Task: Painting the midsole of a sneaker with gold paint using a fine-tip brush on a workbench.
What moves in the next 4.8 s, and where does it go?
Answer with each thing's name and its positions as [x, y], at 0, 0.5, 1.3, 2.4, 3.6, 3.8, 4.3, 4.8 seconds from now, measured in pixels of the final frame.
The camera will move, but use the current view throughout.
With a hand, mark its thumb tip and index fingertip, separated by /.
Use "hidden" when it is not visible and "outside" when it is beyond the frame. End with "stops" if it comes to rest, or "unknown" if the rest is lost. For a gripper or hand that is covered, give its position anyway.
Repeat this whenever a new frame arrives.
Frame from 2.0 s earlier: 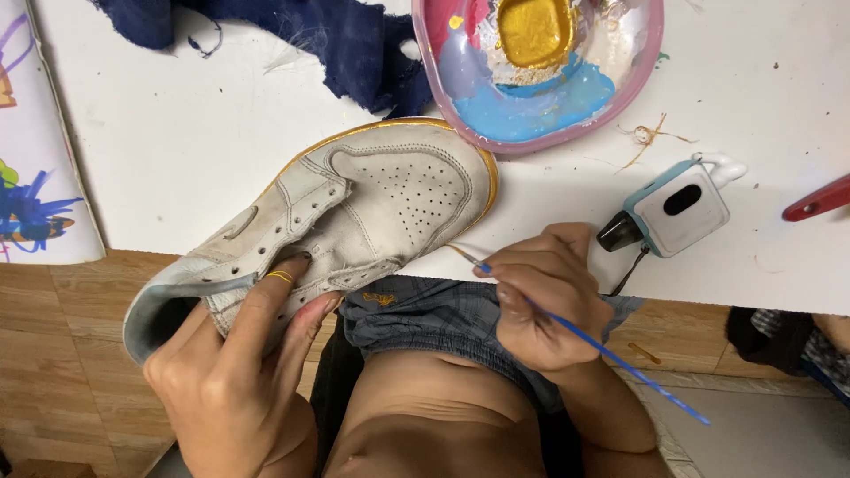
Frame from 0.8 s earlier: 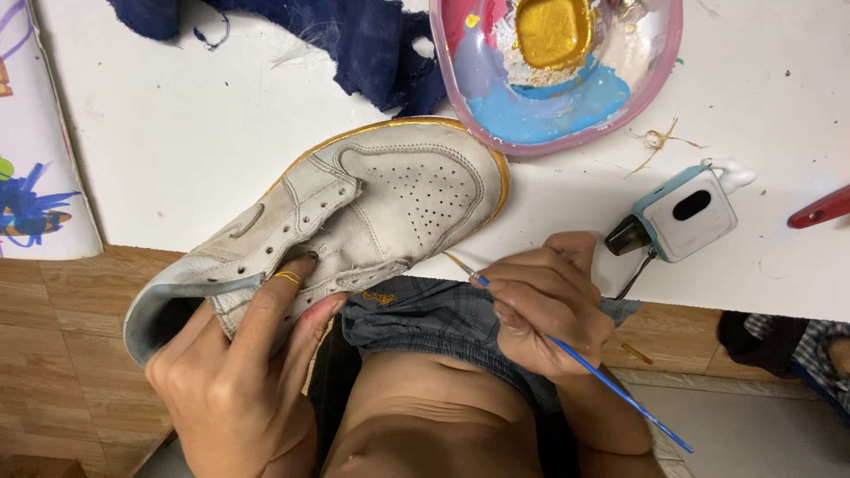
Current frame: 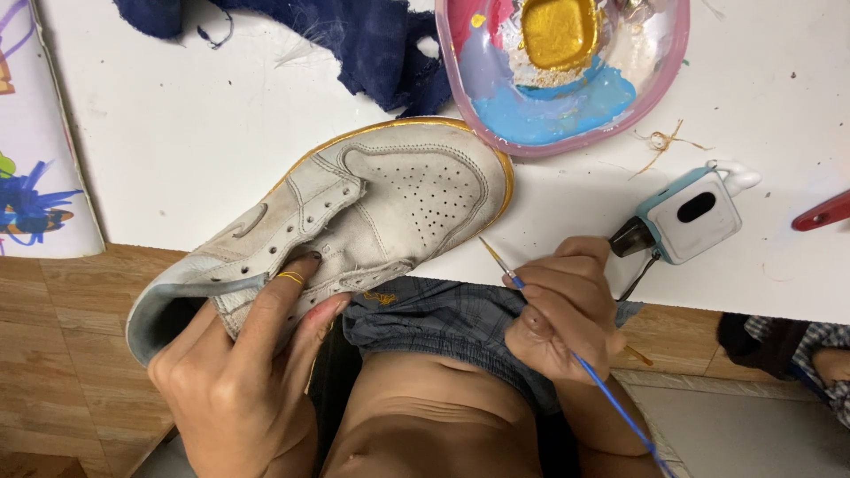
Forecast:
white sneaker with gold trim: [341, 226] [341, 226] [340, 228] [340, 228] [335, 228] [321, 253] [277, 281] [258, 308]
blue fine-tip paintbrush: [579, 361] [555, 373] [557, 375] [524, 383] [565, 379] [658, 357] [688, 390] [736, 401]
left hand: [341, 293]/[306, 262] [341, 294]/[306, 264] [341, 295]/[303, 265] [341, 298]/[302, 265] [331, 300]/[299, 264] [274, 298]/[256, 258] [213, 272]/[236, 235] [208, 262]/[262, 230]
right hand: [546, 313]/[539, 298] [514, 311]/[516, 301] [516, 314]/[513, 297] [490, 295]/[483, 308] [515, 346]/[497, 324] [614, 344]/[598, 329] [640, 368]/[626, 341] [697, 364]/[691, 349]

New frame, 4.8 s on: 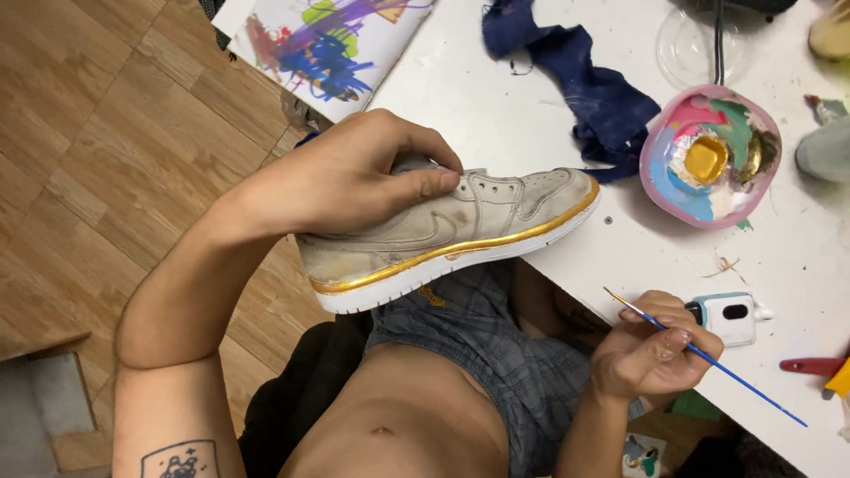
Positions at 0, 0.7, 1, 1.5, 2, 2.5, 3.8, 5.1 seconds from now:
white sneaker with gold trim: [452, 226] [361, 184] [365, 133] [431, 134] [450, 128] [463, 130] [518, 153] [543, 274]
blue fine-tip paintbrush: [703, 355] [701, 170] [670, 145] [690, 152] [678, 149] [683, 138] [756, 249] [652, 454]
left hand: [457, 182]/[462, 184] [307, 255]/[283, 193] [321, 205]/[282, 151] [383, 196]/[360, 140] [407, 191]/[386, 137] [419, 201]/[392, 148] [470, 193]/[461, 131] [522, 276]/[539, 223]
right hand: [681, 328]/[673, 329] [654, 144]/[640, 142] [618, 133]/[608, 139] [633, 141]/[625, 140] [622, 133]/[612, 134] [625, 122]/[615, 132] [746, 254]/[715, 257] [570, 439]/[573, 412]

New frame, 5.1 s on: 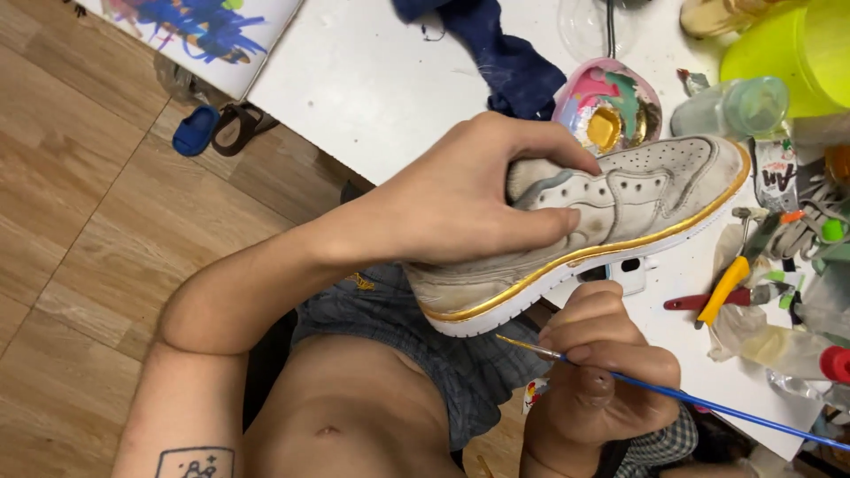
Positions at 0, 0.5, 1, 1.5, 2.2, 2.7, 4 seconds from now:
white sneaker with gold trim: [591, 223] [599, 230] stops
blue fine-tip paintbrush: [671, 392] [683, 383] [688, 382] [686, 379] [694, 378] [693, 384] [691, 386]
left hand: [575, 218]/[595, 176] [565, 238]/[596, 194] [571, 246]/[600, 200] stops
right hand: [597, 372]/[589, 358] [605, 346]/[593, 339] [606, 334]/[600, 331] [602, 330]/[597, 327] [610, 322]/[606, 321] [607, 329]/[597, 331] [596, 327]/[587, 323]

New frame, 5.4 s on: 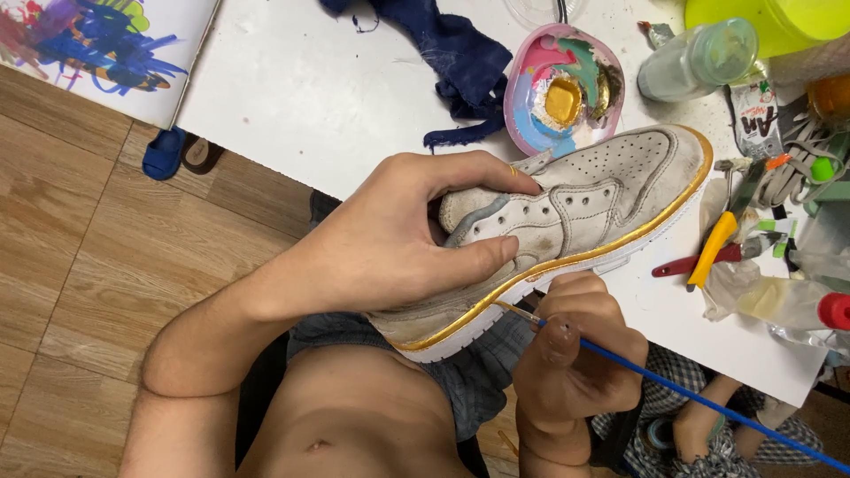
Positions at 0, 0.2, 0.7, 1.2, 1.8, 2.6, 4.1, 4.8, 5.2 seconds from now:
white sneaker with gold trim: [547, 232] [547, 232] [546, 232] [544, 233] [543, 234] [424, 130] [462, 119] stops
blue fine-tip paintbrush: [665, 384] [665, 373] [665, 390] [663, 392] [641, 391] [689, 202] [578, 303] [559, 287] [566, 295]
left hand: [515, 247]/[537, 197] [514, 247]/[538, 197] [516, 246]/[536, 199] [513, 245]/[536, 199] [510, 242]/[534, 196] [364, 178]/[345, 117] [401, 211]/[378, 162] stops
right hand: [567, 320]/[566, 323] [564, 324]/[567, 327] [567, 324]/[552, 332] [571, 332]/[562, 339] [575, 326]/[572, 335] [607, 166]/[600, 172] [538, 255]/[523, 234] [527, 237]/[515, 218] [534, 245]/[522, 229]

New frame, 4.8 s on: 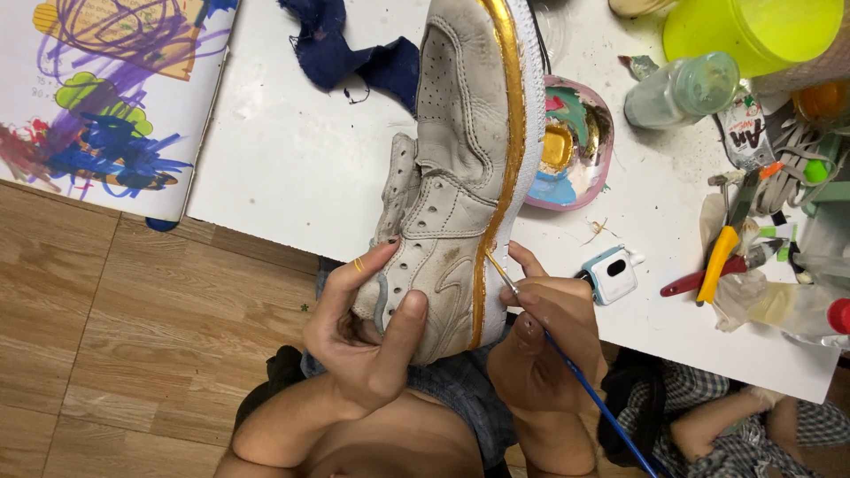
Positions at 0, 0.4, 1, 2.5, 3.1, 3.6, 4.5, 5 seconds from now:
white sneaker with gold trim: [462, 199] [465, 200] [465, 202] [468, 210] [468, 209] [468, 206] [445, 192] [452, 196]
blue fine-tip paintbrush: [575, 370] [582, 376] [582, 379] [599, 400] [602, 404] [607, 410] [662, 182] [646, 167]
right hand: [538, 320]/[524, 298] [546, 328]/[532, 306] [541, 331]/[525, 305] [543, 344]/[525, 322] [542, 346]/[515, 338] [542, 351]/[521, 354] [602, 157]/[594, 159] [592, 155]/[589, 160]

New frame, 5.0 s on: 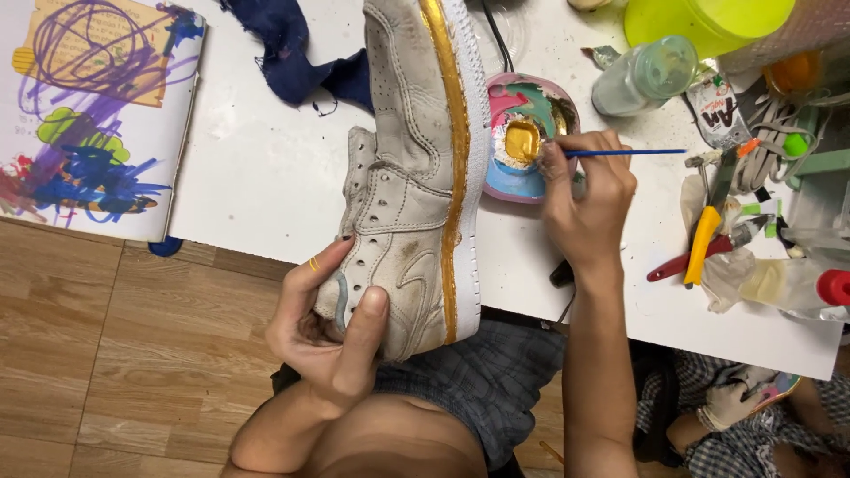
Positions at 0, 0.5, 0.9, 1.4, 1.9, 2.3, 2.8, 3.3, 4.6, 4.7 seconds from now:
white sneaker with gold trim: [412, 195] [414, 196] [418, 198] [421, 199] [424, 202] [426, 204] [427, 205] [431, 206] [419, 202] [416, 199]
blue fine-tip paintbrush: [606, 153] [576, 400] [555, 402] [549, 400] [554, 406] [554, 409] [549, 411] [551, 414] [658, 292] [657, 205]
left hand: [373, 296]/[340, 247] [375, 292]/[344, 245] [377, 300]/[343, 252] [381, 302]/[345, 252] [385, 304]/[348, 257] [387, 304]/[351, 257] [386, 304]/[352, 257] [391, 306]/[355, 259] [383, 304]/[345, 254] [380, 302]/[345, 253]
right hand: [552, 145]/[552, 150] [529, 364]/[500, 339] [520, 352]/[497, 335] [511, 354]/[491, 336] [510, 359]/[489, 339] [508, 360]/[488, 343] [508, 367]/[488, 344] [509, 366]/[489, 350] [622, 259]/[604, 254] [597, 178]/[584, 187]

